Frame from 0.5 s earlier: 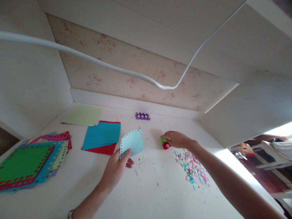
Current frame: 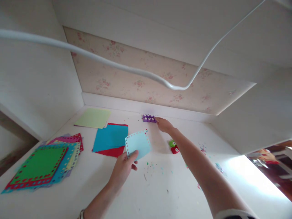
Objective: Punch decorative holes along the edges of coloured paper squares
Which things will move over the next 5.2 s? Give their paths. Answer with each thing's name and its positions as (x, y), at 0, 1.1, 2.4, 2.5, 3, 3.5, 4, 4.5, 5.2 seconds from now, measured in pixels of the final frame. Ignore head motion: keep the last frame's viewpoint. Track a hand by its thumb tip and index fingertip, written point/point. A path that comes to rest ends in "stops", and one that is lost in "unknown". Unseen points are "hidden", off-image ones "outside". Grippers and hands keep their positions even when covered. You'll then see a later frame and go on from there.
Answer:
light blue paper square: (138, 145) (137, 149) (142, 153) (142, 153) (142, 154) (143, 154) (144, 156) stops
purple craft punch: (156, 120) (157, 148) (159, 158) (160, 158) (160, 159) (160, 159) (162, 160) (166, 161) (167, 161)
left hand: (139, 151)/(139, 155) (141, 155)/(141, 152) (148, 161)/(147, 162) (148, 161)/(147, 162) (147, 161)/(146, 165) (150, 162)/(147, 167) (151, 164)/(149, 169) (152, 166)/(150, 170) (152, 167)/(151, 170)
right hand: (158, 122)/(154, 118) (159, 148)/(157, 143) (162, 161)/(159, 153) (162, 161)/(159, 153) (162, 161)/(160, 154) (162, 161)/(159, 154) (161, 164)/(159, 156) (164, 165)/(157, 160) (164, 165)/(157, 159)

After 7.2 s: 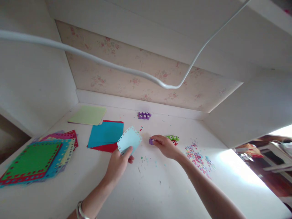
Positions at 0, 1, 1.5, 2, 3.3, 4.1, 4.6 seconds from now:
light blue paper square: (130, 141) (131, 141) (134, 144) (136, 146) (135, 143) (134, 144) (138, 147)
purple craft punch: (152, 141) (176, 134) stops
purple craft punch: (148, 117) (148, 117) (148, 117) (148, 117) (148, 117) (147, 151) (149, 152)
left hand: (133, 146)/(132, 147) (133, 147)/(133, 149) (136, 150)/(135, 155) (137, 151)/(135, 158) (136, 149)/(134, 153) (139, 150)/(138, 151) (142, 152)/(141, 155)
right hand: (154, 142)/(149, 140) (178, 133)/(173, 135) unknown

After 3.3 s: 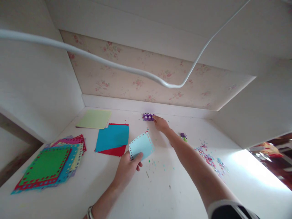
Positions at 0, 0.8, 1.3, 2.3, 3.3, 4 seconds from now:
light blue paper square: (141, 147) (141, 148) (145, 151) (146, 152) (146, 154) (147, 154)
purple craft punch: (153, 119) (154, 155) (157, 156) (162, 157) (165, 158) (166, 159)
left hand: (142, 153)/(141, 157) (146, 155)/(146, 156) (149, 157)/(149, 160) (152, 160)/(151, 168) (154, 162)/(152, 172) (154, 162)/(153, 172)
right hand: (155, 120)/(151, 117) (159, 159)/(155, 153) (160, 160)/(157, 152) (161, 162)/(158, 154) (162, 161)/(161, 165) (163, 160)/(161, 165)

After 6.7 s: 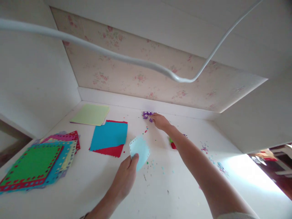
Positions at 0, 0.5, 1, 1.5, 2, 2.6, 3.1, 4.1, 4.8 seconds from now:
light blue paper square: (140, 151) (146, 156) (150, 158) (151, 163) (154, 179) (152, 176) stops
purple craft punch: (151, 120) (162, 158) (164, 160) (160, 164) (158, 169) (157, 168) (157, 169) (166, 169) (166, 169)
left hand: (139, 154)/(139, 166) (146, 159)/(144, 156) (150, 162)/(146, 156) (154, 169)/(150, 163) (155, 183)/(151, 174) (152, 183)/(153, 167) (153, 185)/(153, 167) (153, 185)/(152, 168) (148, 179)/(151, 168)
right hand: (153, 120)/(148, 119) (167, 158)/(164, 154) (165, 167)/(163, 158) (162, 168)/(159, 162) (163, 174)/(157, 169) (163, 175)/(158, 168) (163, 174)/(157, 169) (175, 173)/(173, 167) (173, 166)/(171, 166)

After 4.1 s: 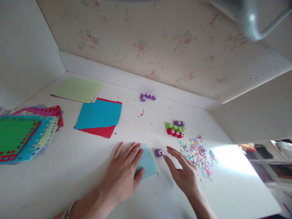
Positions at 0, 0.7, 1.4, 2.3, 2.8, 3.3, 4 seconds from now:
light blue paper square: (146, 162) (146, 162) (146, 162) (146, 162) (133, 158) (138, 162) (143, 160)
purple craft punch: (159, 153) (159, 153) (179, 120) (174, 122) stops
purple craft punch: (143, 99) (143, 99) (143, 99) (143, 99) (146, 106) (155, 147) (155, 151)
left hand: (143, 168)/(145, 151) (138, 162)/(143, 151) (139, 162)/(143, 152) (134, 156)/(134, 142) (130, 156)/(135, 145) (137, 148)/(137, 136) (141, 153)/(144, 150)
right hand: (167, 158)/(167, 152) (168, 152)/(164, 151) (182, 121)/(178, 118) (161, 108)/(157, 107) (145, 106)/(143, 106) (159, 152)/(157, 145) (159, 154)/(156, 145)

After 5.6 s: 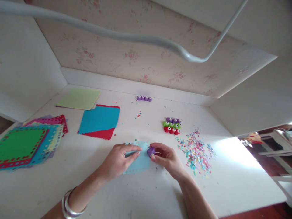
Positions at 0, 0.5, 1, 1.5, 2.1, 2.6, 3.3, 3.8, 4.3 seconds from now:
light blue paper square: (138, 158) (139, 157) (139, 158) (139, 158) (140, 159) (141, 159) (140, 159) (141, 159) (133, 152)
purple craft punch: (151, 151) (151, 151) (151, 153) (152, 153) (152, 154) (153, 155) (152, 155) (153, 156) (161, 147)
left hand: (139, 153)/(143, 151) (140, 152)/(143, 151) (140, 153)/(143, 151) (140, 153)/(143, 151) (140, 153)/(144, 152) (141, 154)/(144, 153) (141, 153)/(144, 153) (141, 153)/(144, 153) (133, 146)/(135, 142)
right hand: (151, 157)/(150, 146) (151, 156)/(149, 147) (150, 157)/(148, 151) (150, 157)/(148, 153) (150, 157)/(151, 159) (151, 158)/(151, 156) (150, 159)/(151, 161) (150, 159)/(157, 165) (164, 144)/(153, 141)

